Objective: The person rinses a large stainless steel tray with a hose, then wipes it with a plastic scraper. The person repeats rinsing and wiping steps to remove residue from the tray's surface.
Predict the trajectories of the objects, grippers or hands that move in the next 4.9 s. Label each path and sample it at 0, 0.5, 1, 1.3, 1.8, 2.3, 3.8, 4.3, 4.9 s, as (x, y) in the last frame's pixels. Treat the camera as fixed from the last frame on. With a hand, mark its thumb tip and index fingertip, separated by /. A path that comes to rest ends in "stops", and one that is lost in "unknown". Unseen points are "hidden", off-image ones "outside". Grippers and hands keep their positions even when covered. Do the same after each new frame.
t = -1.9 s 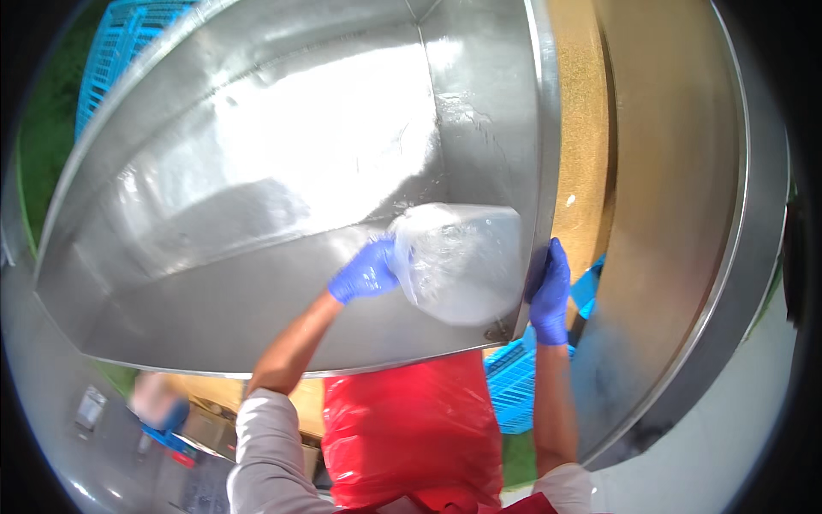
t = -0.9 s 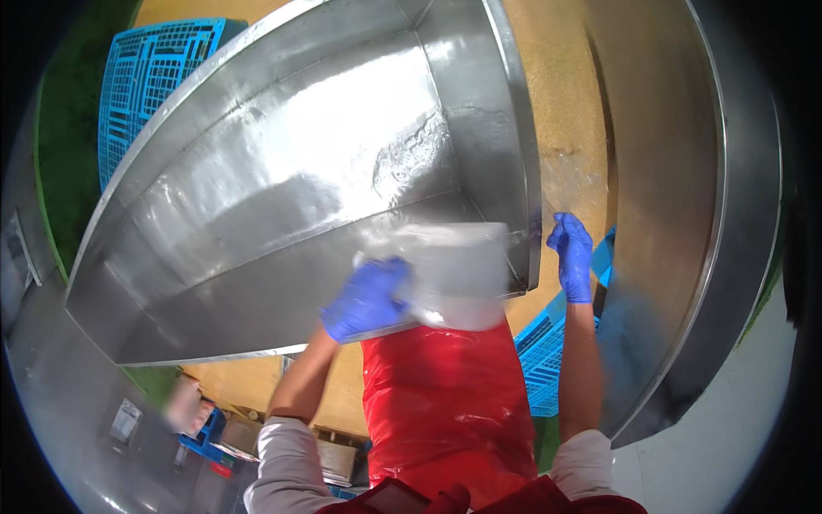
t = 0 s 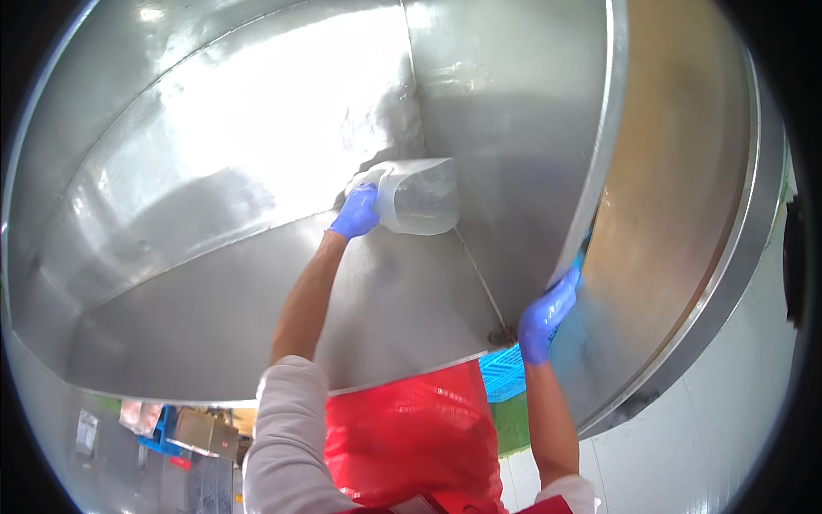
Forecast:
translucent cut plastic jug scoop: (408, 195) (558, 368) (495, 415) (284, 274) (377, 183) (469, 232) (230, 263) (336, 195) (503, 295)
left hand: (378, 205)/(386, 195) (544, 413)/(546, 359) (506, 453)/(503, 421) (249, 313)/(245, 296) (365, 194)/(367, 192) (413, 268)/(407, 253) (216, 286)/(215, 278) (332, 210)/(334, 205) (435, 326)/(434, 301)
right hand: (561, 277)/(565, 261) (613, 268)/(596, 254) (594, 273)/(584, 276) (575, 269)/(559, 259) (568, 290)/(576, 271) (550, 268)/(535, 263) (569, 256)/(545, 270) (582, 277)/(571, 260) (556, 266)/(546, 259)

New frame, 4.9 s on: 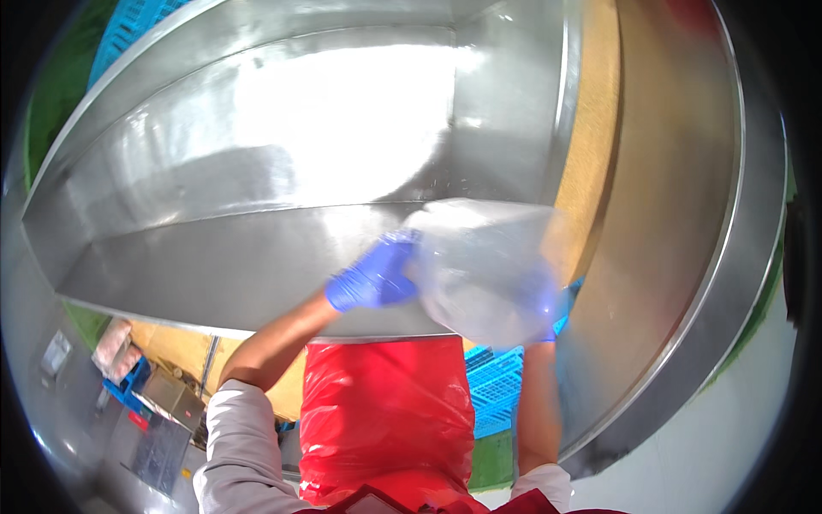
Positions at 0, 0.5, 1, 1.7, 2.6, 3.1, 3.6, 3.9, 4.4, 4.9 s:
translucent cut plastic jug scoop: (485, 267) (542, 355) (355, 264) (416, 193) (577, 314) (312, 183) (420, 179) hidden (421, 138) (396, 246)
left hand: (425, 284)/(428, 260) (572, 400)/(584, 368) (310, 290)/(307, 266) (404, 194)/(407, 193) (550, 315)/(544, 296) (306, 201)/(308, 195) (399, 191)/(401, 184) unknown
right hand: (539, 268)/(531, 260) (585, 301)/(575, 303) (585, 276)/(575, 287) (526, 270)/(531, 263) (501, 263)/(507, 264) (528, 278)/(521, 279) (522, 280)/(516, 284) (506, 269)/(514, 270) (649, 311)/(641, 303) (684, 250)/(680, 233)

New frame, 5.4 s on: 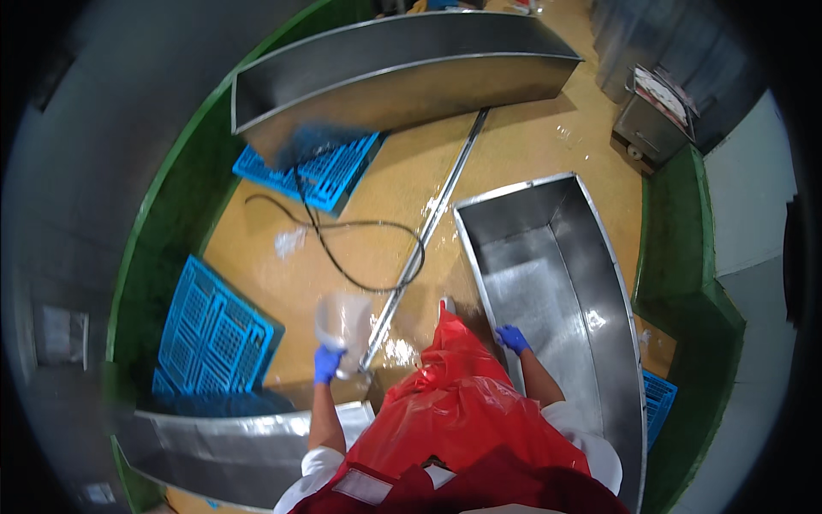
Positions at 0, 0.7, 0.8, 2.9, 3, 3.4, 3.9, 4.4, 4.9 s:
translucent cut plastic jug scoop: (344, 329) (329, 223) (329, 219) (568, 31) (574, 32) (598, 7) outside (653, 12) (670, 20)
clear plastic strip curtain: (655, 45) (655, 45) (655, 45) (655, 45) (655, 45) (642, 24) (653, 42) (672, 56) (691, 65)
left hand: (344, 352)/(338, 349) (346, 224)/(338, 232) (346, 216)/(338, 223) (570, 35)/(567, 34) (572, 33)/(569, 32) (597, 9)/(596, 9) (617, 2)/(616, 1) (648, 12)/(647, 12) (666, 20)/(667, 21)
right hand: (495, 331)/(497, 335) (472, 183)/(471, 195) (472, 180)/(471, 192) (627, 67)/(626, 68) (627, 55)/(626, 55) (622, 21)/(624, 19) (640, 30)/(648, 33) (653, 30)/(657, 39) (650, 33)/(652, 34)

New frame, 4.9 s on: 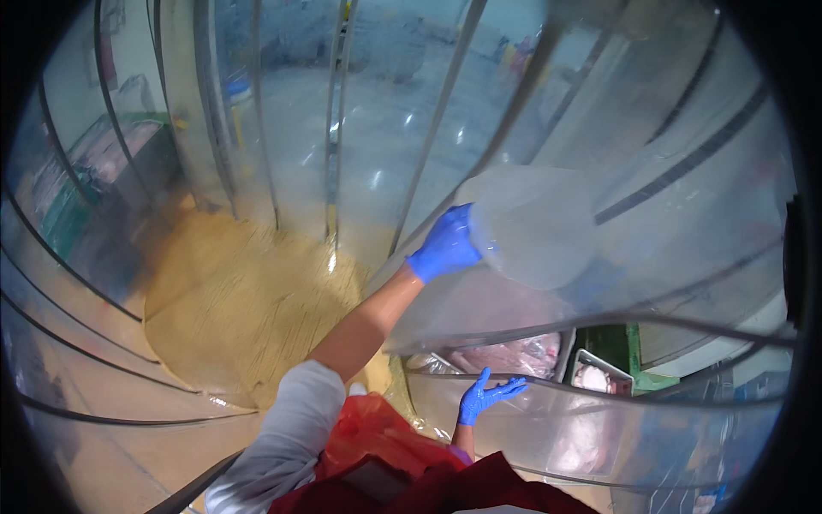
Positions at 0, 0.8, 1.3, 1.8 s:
translucent cut plastic jug scoop: (529, 226) (430, 220) (399, 108) (430, 90)
clear plastic strip curtain: (604, 289) (565, 285) (547, 292) (547, 292)
clear plastic strip curtain: (347, 128) (347, 128) (389, 89) (451, 80)
left hand: (494, 247)/(485, 233) (413, 218)/(422, 215) (392, 122)/(395, 117) (415, 98)/(416, 95)
right hand: (487, 373)/(517, 375) (390, 335)/(398, 339) (378, 298)/(376, 302) (408, 247)/(405, 250)

